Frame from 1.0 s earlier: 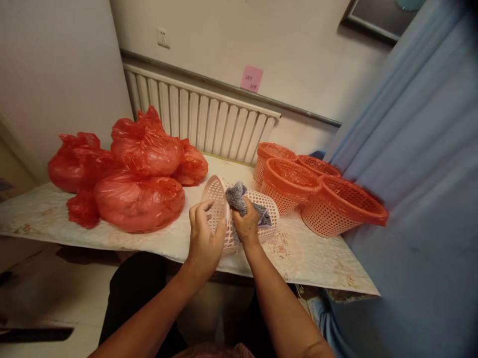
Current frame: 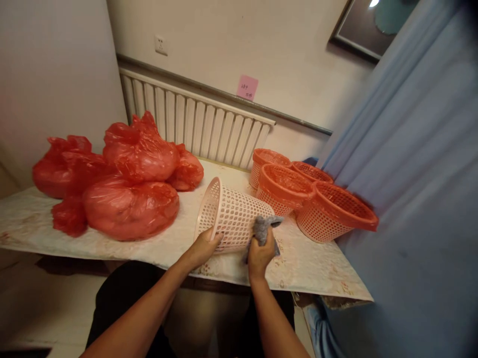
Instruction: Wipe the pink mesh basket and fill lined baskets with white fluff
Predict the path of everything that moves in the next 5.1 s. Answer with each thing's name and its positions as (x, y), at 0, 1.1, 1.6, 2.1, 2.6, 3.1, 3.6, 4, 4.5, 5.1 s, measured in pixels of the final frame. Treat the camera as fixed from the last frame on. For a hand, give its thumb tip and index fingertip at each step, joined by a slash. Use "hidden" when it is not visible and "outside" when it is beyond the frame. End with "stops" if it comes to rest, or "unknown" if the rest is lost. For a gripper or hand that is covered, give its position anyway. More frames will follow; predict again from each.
gray speckled cloth: (261, 232) (233, 216) (281, 228) (237, 211) (282, 220) (236, 217) (271, 208) (276, 216) (250, 238) (270, 212)
left hand: (225, 233)/(229, 229) (229, 240)/(232, 225) (227, 246)/(232, 237) (224, 250)/(228, 247) (221, 254)/(228, 249) (222, 251)/(227, 248) (218, 257)/(224, 252) (227, 242)/(230, 230) (226, 242)/(232, 232) (221, 250)/(227, 243)
right hand: (256, 239)/(264, 224) (233, 230)/(228, 210) (278, 231)/(282, 221) (232, 221)/(231, 203) (280, 225)/(282, 217) (227, 230)/(227, 212) (272, 214)/(271, 205) (277, 223)/(279, 213) (240, 253)/(244, 236) (269, 216)/(269, 204)

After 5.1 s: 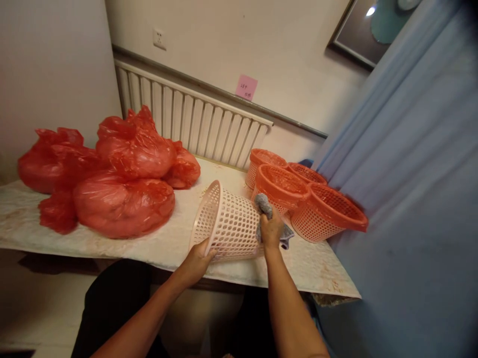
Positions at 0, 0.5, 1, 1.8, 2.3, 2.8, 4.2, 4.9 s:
gray speckled cloth: (267, 212) (241, 236) (234, 209) (268, 230) (231, 211) (248, 209) (236, 209) (238, 232)
left hand: (218, 249)/(224, 242) (218, 250)/(226, 241) (216, 256)/(223, 247) (221, 239)/(226, 226) (214, 252)/(221, 242) (222, 236)/(226, 225) (223, 236)/(227, 225) (221, 238)/(226, 230)
right hand: (265, 215)/(265, 204) (234, 253)/(238, 234) (229, 217)/(230, 199) (265, 238)/(271, 225) (226, 221)/(225, 202) (246, 217)/(244, 202) (234, 220)/(230, 203) (234, 249)/(234, 230)

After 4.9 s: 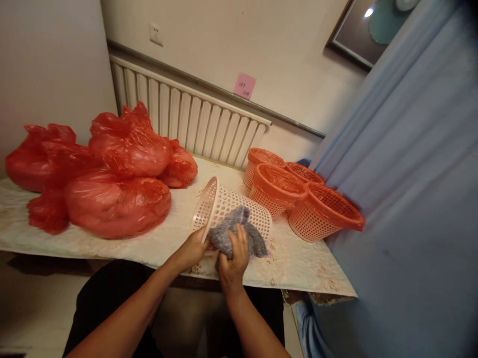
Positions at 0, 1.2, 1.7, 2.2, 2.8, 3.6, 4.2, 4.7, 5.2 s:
pink mesh basket: (229, 217) (225, 225) (227, 218) (226, 223) (232, 227) (232, 220) (225, 223) (227, 220) (229, 225)
gray speckled cloth: (235, 232) (265, 227) (231, 225) (258, 215) (266, 224) (224, 218) (258, 215) (250, 240) (232, 208)
left hand: (218, 238)/(223, 229) (215, 232)/(221, 222) (216, 240)/(222, 230) (214, 246)/(219, 240) (222, 243)/(222, 234) (211, 243)/(219, 233) (213, 247)/(219, 239) (214, 249)/(221, 239) (209, 258)/(217, 249)
right hand: (231, 249)/(231, 230) (265, 234)/(272, 222) (223, 238)/(224, 221) (256, 217)/(257, 204) (267, 234)/(271, 221) (219, 233)/(217, 213) (256, 219)/(254, 207) (243, 254)/(248, 237) (226, 219)/(224, 201)

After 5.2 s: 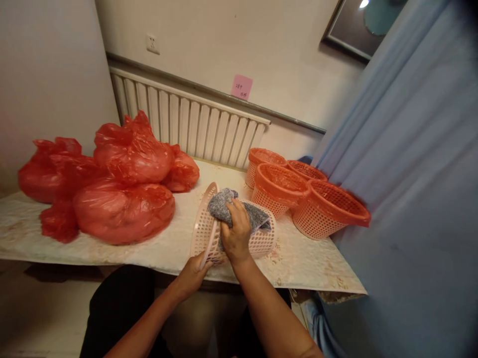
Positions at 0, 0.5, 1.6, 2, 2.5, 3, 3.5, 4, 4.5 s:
gray speckled cloth: (234, 211) (238, 211) (231, 213) (233, 217) (269, 221) (238, 226) (229, 219) (268, 222) (236, 228)
left hand: (214, 261)/(221, 252) (224, 241)/(227, 231) (216, 257)/(222, 248) (222, 246)/(226, 231) (221, 242)/(226, 232) (221, 247)/(226, 235) (222, 247)/(226, 238) (221, 243)/(226, 230) (224, 244)/(229, 232)
right hand: (228, 221)/(225, 204) (236, 223)/(231, 207) (228, 227)/(225, 208) (229, 234)/(224, 215) (271, 235)/(271, 221) (234, 245)/(231, 225) (227, 238)/(220, 218) (271, 236)/(269, 221) (232, 246)/(230, 228)

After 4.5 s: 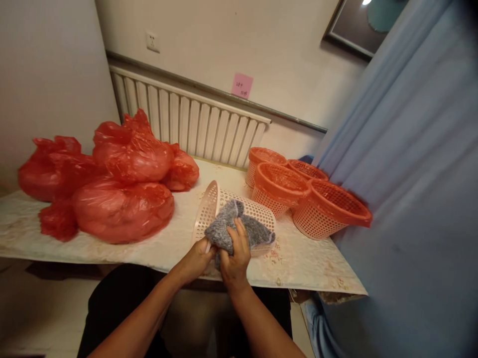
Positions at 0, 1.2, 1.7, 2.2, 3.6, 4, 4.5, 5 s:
gray speckled cloth: (235, 227) (260, 237) (245, 208) (273, 230) (258, 237) (228, 216) (227, 216) (266, 224)
left hand: (222, 243)/(228, 231) (221, 242)/(227, 229) (215, 248)/(221, 240) (215, 252)/(220, 240) (215, 256)/(223, 247) (213, 260)/(221, 256) (217, 247)/(223, 236) (216, 246)/(222, 234)
right hand: (231, 245)/(228, 227) (255, 252)/(256, 235) (244, 220)/(239, 203) (274, 239)/(277, 226) (252, 249)/(256, 235) (225, 231)/(221, 213) (225, 232)/(219, 214) (268, 232)/(270, 219)

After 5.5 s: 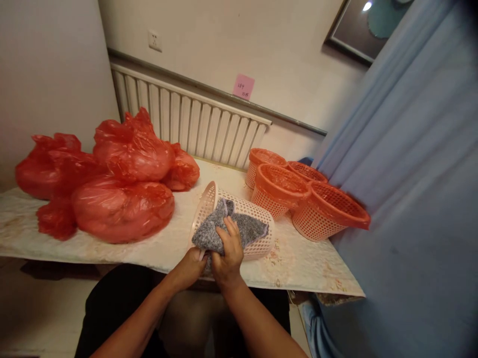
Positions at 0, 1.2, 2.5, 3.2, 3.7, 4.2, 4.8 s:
gray speckled cloth: (226, 227) (256, 238) (226, 228) (234, 216) (272, 231) (227, 226) (263, 223)
left hand: (214, 251)/(221, 242) (220, 241)/(224, 231) (213, 251)/(221, 245) (221, 240)/(224, 229) (218, 241)/(222, 231) (214, 252)/(221, 244) (211, 264)/(220, 254)
right hand: (222, 248)/(217, 229) (249, 248)/(251, 233) (220, 251)/(216, 231) (231, 231)/(226, 213) (272, 238)/(276, 226) (223, 247)/(218, 227) (265, 231)/(266, 218)

